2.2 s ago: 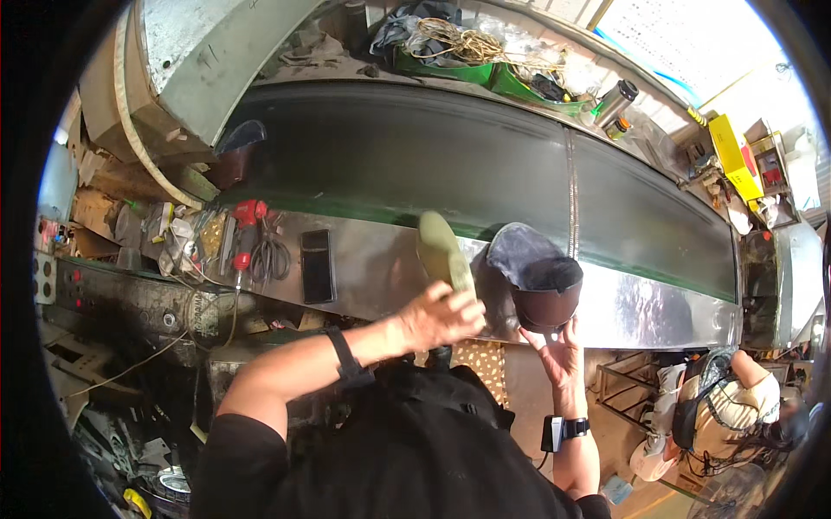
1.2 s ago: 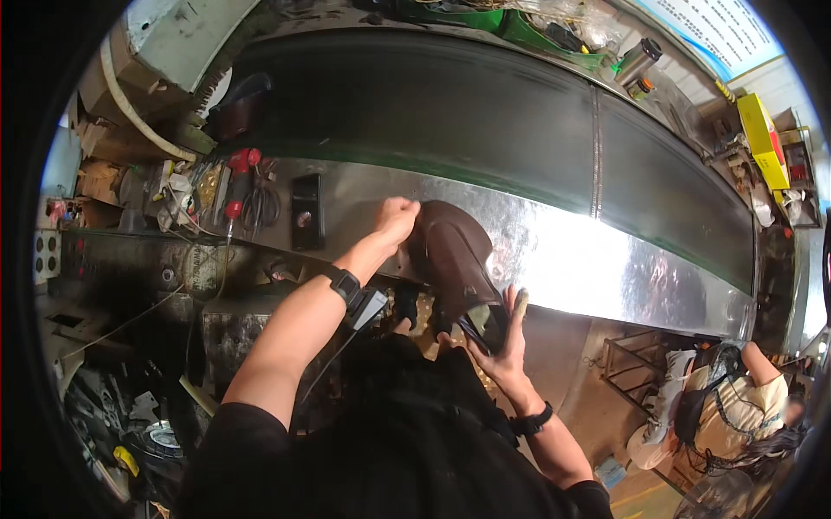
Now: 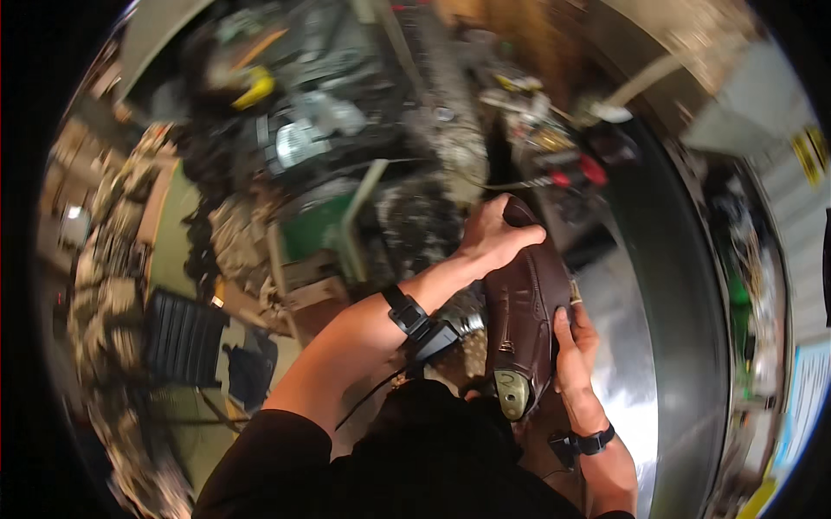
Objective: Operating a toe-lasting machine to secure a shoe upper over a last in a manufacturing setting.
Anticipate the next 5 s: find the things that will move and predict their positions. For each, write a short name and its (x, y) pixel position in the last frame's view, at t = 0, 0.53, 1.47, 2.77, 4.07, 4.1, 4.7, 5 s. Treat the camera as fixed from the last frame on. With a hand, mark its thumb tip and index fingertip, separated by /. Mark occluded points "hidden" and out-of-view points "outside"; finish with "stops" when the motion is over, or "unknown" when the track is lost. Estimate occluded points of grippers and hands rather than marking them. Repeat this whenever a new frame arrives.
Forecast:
olive green shoe last: (512, 391) (235, 251) (278, 217) (276, 213) stops
brown leather shoe upper: (526, 298) (277, 200) (304, 170) (299, 177) stops
left hand: (539, 233)/(525, 218) (257, 174)/(281, 168) (293, 194)/(306, 192) (256, 286)/(257, 285) (267, 214)/(272, 210) (266, 214)/(271, 210) (309, 220)/(261, 188) (305, 224)/(262, 189)
right hand: (560, 309)/(561, 293) (338, 196)/(335, 193) (340, 175)/(344, 170) (476, 257)/(478, 256) (381, 207)/(387, 199) (381, 206)/(386, 199) (374, 204)/(377, 194) (374, 204)/(375, 193)

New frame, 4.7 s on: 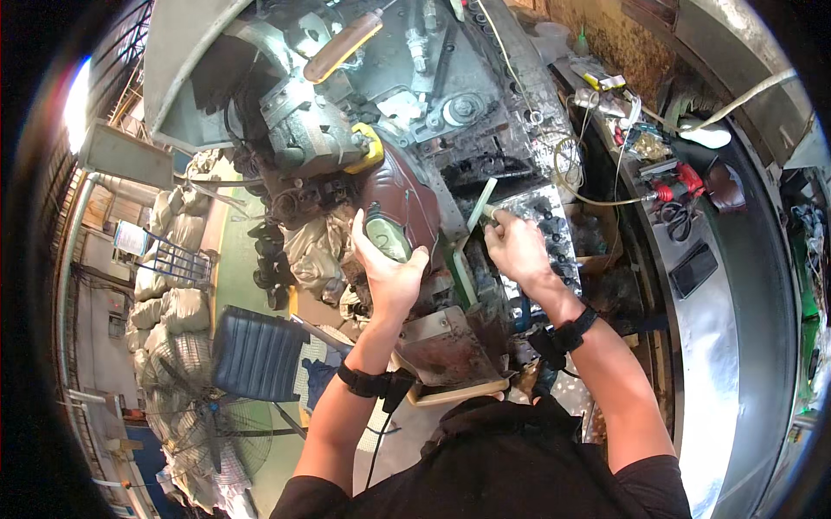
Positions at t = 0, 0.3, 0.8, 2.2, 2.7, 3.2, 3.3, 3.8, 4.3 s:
olive green shoe last: (387, 240) (387, 240) (388, 237) (315, 252) (315, 431) (692, 503) (722, 470) hidden hidden
brown leather shoe upper: (397, 202) (398, 203) (400, 203) (340, 205) (302, 344) (665, 457) (708, 463) hidden hidden
left hand: (420, 247)/(360, 213) (414, 251)/(361, 213) (418, 252)/(361, 214) (358, 236)/(363, 221) (402, 287)/(393, 235) (612, 301)/(618, 300) (627, 323)/(629, 328) (629, 330)/(621, 323) (720, 282)/(724, 265)
right hand: (491, 227)/(491, 215) (491, 228)/(490, 215) (491, 230)/(490, 215) (400, 258)/(424, 181) (481, 409)/(504, 371) (623, 437)/(677, 407) (683, 428)/(694, 411) (720, 513)/(721, 509) (669, 428)/(689, 412)

